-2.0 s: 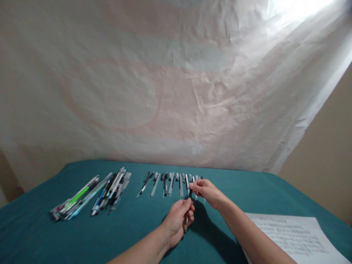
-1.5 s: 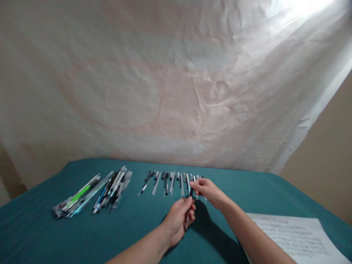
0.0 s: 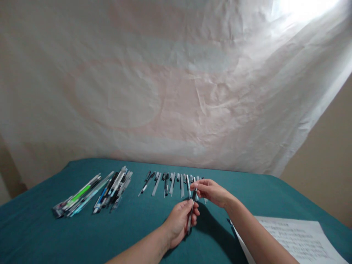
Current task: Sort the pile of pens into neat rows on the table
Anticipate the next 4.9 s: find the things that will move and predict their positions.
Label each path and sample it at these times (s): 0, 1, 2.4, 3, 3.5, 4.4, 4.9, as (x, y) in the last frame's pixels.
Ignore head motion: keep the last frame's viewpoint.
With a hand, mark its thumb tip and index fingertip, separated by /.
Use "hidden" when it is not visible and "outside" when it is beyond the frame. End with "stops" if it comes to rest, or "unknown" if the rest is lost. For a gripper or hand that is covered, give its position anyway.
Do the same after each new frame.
pen with black grip: (191, 211) (192, 211) (193, 210) (197, 209) (194, 213) (215, 192) (212, 195)
left hand: (192, 198)/(197, 206) (193, 200)/(198, 208) (194, 201)/(199, 209) (200, 211)/(202, 207) (195, 202)/(197, 200) (194, 200)/(197, 206) (197, 204)/(198, 205)
right hand: (196, 185)/(193, 189) (207, 183)/(208, 185) (201, 183)/(197, 186) (211, 179)/(211, 182) (205, 182)/(204, 187) (211, 180)/(212, 186) (211, 181)/(212, 188)

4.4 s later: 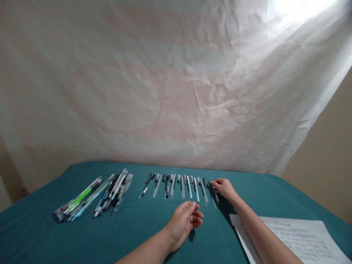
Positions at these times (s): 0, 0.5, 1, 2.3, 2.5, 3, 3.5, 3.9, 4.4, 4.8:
clear plastic pen: hidden hidden hidden (137, 184) (161, 188) (185, 220) (179, 220) (178, 221) (178, 223) (184, 231)
left hand: (194, 202)/(198, 208) (197, 206)/(199, 207) (141, 180)/(144, 179) (140, 179)/(139, 179) (165, 183)/(168, 182) (193, 202)/(196, 203) (190, 198)/(191, 205) (189, 198)/(191, 205) (190, 200)/(191, 207) (190, 200)/(196, 211)
right hand: (211, 182)/(212, 187) (212, 183)/(213, 189) (216, 181)/(215, 185) (218, 177)/(215, 181) (210, 176)/(208, 179) (190, 189)/(191, 195) (188, 192)/(191, 201) (188, 193)/(190, 202) (188, 195)/(192, 204) (203, 180)/(201, 183)

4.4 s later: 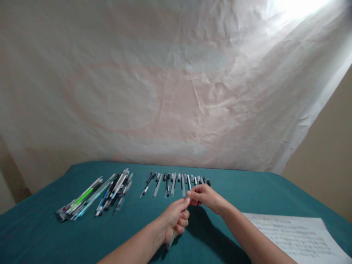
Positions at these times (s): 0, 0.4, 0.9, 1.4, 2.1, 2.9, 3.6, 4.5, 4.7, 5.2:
clear plastic pen: (178, 220) (185, 228) (188, 224) (188, 222) (187, 219) (180, 192) (178, 191) stops
clear pen cap: hidden (202, 180) (213, 177) (212, 178) stops
left hand: (190, 197)/(192, 205) (190, 198)/(197, 208) (193, 205)/(198, 206) (193, 205)/(198, 205) (190, 201)/(194, 202) (180, 189)/(183, 190) (177, 188)/(180, 191) stops
right hand: (188, 193)/(192, 202) (203, 178)/(201, 181) (212, 177)/(213, 179) (215, 182)/(212, 175) (193, 188)/(191, 194) (196, 192)/(192, 204) (193, 198)/(194, 208) (194, 195)/(193, 205) (193, 197)/(192, 202) (194, 194)/(191, 202)

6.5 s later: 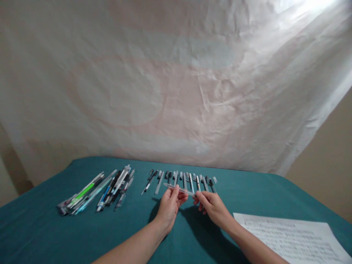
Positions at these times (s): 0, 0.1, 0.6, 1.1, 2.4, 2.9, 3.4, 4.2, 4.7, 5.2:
clear plastic pen: (180, 189) (180, 190) (180, 189) (179, 190) (181, 190) (181, 191) (182, 192) (176, 189) (179, 191) (193, 201)
left hand: (179, 187)/(181, 190) (179, 187)/(181, 190) (178, 186)/(180, 190) (177, 186)/(179, 189) (180, 187)/(182, 190) (181, 190)/(184, 189) (181, 191)/(184, 189) (175, 188)/(179, 189) (179, 188)/(182, 191) (193, 197)/(197, 199)
right hand: (197, 194)/(194, 201) (197, 195)/(194, 201) (198, 196)/(197, 195) (222, 182)/(219, 180) (207, 184)/(206, 189) (196, 205)/(193, 203) (197, 207)/(196, 208) (238, 197)/(242, 202) (226, 203)/(231, 208) (204, 208)/(205, 212)

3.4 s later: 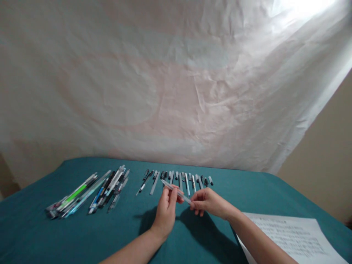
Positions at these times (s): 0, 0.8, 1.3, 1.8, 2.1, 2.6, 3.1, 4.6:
clear plastic pen: (177, 192) (171, 189) (174, 191) (188, 201) (200, 180) (220, 188) stops
left hand: (175, 191)/(179, 189) (170, 188)/(173, 189) (173, 188)/(177, 191) (188, 197)/(191, 199) (191, 201)/(194, 197) (195, 207)/(201, 216) (195, 208)/(200, 217) (122, 189)/(122, 187)
right hand: (191, 207)/(190, 208) (232, 196)/(236, 200) (220, 202)/(225, 207) (198, 208)/(199, 212) (206, 192)/(206, 196) (221, 193)/(225, 198) (222, 194)/(226, 199) unknown

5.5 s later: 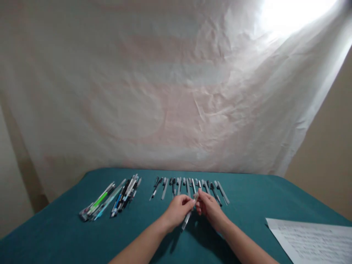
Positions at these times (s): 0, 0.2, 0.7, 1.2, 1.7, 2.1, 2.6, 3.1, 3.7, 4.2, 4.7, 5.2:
left hand: (196, 200)/(195, 206) (197, 203)/(197, 210) (197, 208)/(197, 215) (197, 206)/(198, 215) (196, 206)/(198, 216) (196, 206)/(199, 216) (196, 206)/(199, 215) (196, 206)/(198, 215) (196, 206)/(198, 216) (197, 206)/(199, 216) (197, 208)/(200, 209) (198, 212)/(199, 212)
right hand: (200, 192)/(196, 200) (200, 195)/(200, 203) (203, 195)/(204, 203) (204, 194)/(198, 195) (203, 195)/(200, 195) (203, 194)/(201, 198) (203, 194)/(201, 197) (204, 194)/(201, 198) (204, 194)/(201, 195) (202, 195)/(200, 198) (206, 193)/(203, 190) (215, 183)/(213, 180)

